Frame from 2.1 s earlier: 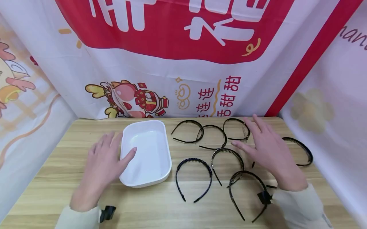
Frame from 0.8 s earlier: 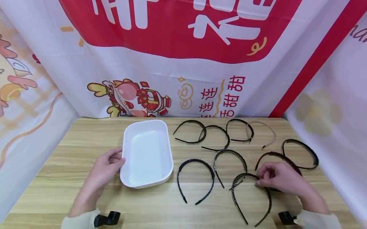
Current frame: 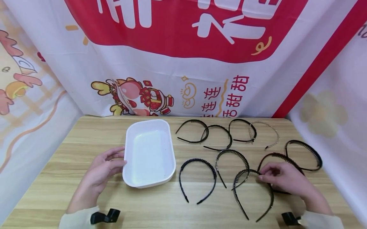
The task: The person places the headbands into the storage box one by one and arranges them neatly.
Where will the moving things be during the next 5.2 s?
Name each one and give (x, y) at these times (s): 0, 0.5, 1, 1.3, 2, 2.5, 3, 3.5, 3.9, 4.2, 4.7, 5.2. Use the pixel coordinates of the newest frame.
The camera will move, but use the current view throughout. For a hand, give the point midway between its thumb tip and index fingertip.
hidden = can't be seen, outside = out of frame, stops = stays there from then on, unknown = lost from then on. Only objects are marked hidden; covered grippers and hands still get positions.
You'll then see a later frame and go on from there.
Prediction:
thin black toothed headband: (251, 170) (247, 161) (231, 144) (216, 135) (178, 126) (158, 132) (150, 135) (150, 137) (149, 137) (149, 137) (151, 140) (152, 139)
right hand: (256, 176) (254, 168) (241, 152) (223, 145) (186, 135) (161, 137) (155, 139) (154, 140) (153, 139) (154, 138) (154, 137) (164, 135)

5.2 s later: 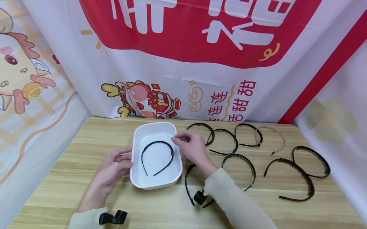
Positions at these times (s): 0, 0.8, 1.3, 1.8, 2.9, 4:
dark navy wavy headband: (192, 167) (192, 167) (192, 167) (204, 162) stops
right hand: (171, 138) (197, 152) (208, 163) (214, 176) stops

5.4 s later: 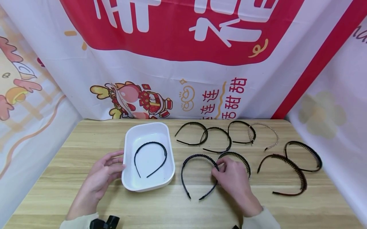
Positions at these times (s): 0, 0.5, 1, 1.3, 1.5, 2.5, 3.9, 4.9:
dark navy wavy headband: (199, 155) (203, 149) (207, 143) (206, 143) (205, 143) (204, 145) (204, 142) (160, 129)
right hand: (212, 166) (216, 161) (221, 158) (220, 157) (220, 157) (218, 157) (217, 152) (172, 137)

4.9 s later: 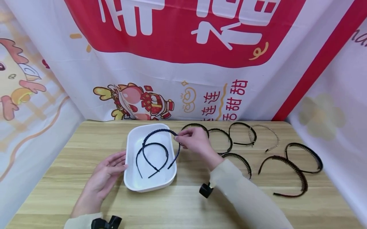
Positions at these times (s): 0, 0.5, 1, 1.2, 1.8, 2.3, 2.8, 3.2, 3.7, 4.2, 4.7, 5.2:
dark navy wavy headband: (162, 130) (152, 133) (152, 138) (152, 139) (152, 141) stops
right hand: (173, 138) (160, 139) (159, 142) (160, 144) (162, 146) (162, 147) (162, 147) (158, 143) (167, 141) (186, 146) (209, 150) (230, 152)

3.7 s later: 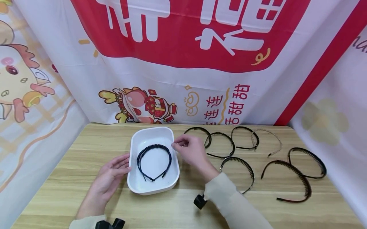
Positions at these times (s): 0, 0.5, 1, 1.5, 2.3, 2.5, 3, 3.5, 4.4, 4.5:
right hand: (170, 144) (189, 150) (212, 153) (233, 156) (248, 167) (248, 169) stops

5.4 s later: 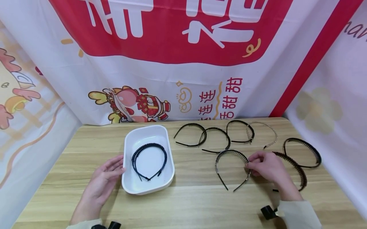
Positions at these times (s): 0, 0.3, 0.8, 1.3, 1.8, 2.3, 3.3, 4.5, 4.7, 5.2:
toothed headband with silver-decorated sides: (232, 151) (232, 151) (232, 150) (232, 150) (232, 149) (231, 146) (225, 144) (177, 136) (167, 136) (153, 136)
right hand: (244, 163) (244, 162) (244, 161) (244, 160) (244, 160) (244, 158) (238, 156) (190, 146) (180, 144) (165, 143)

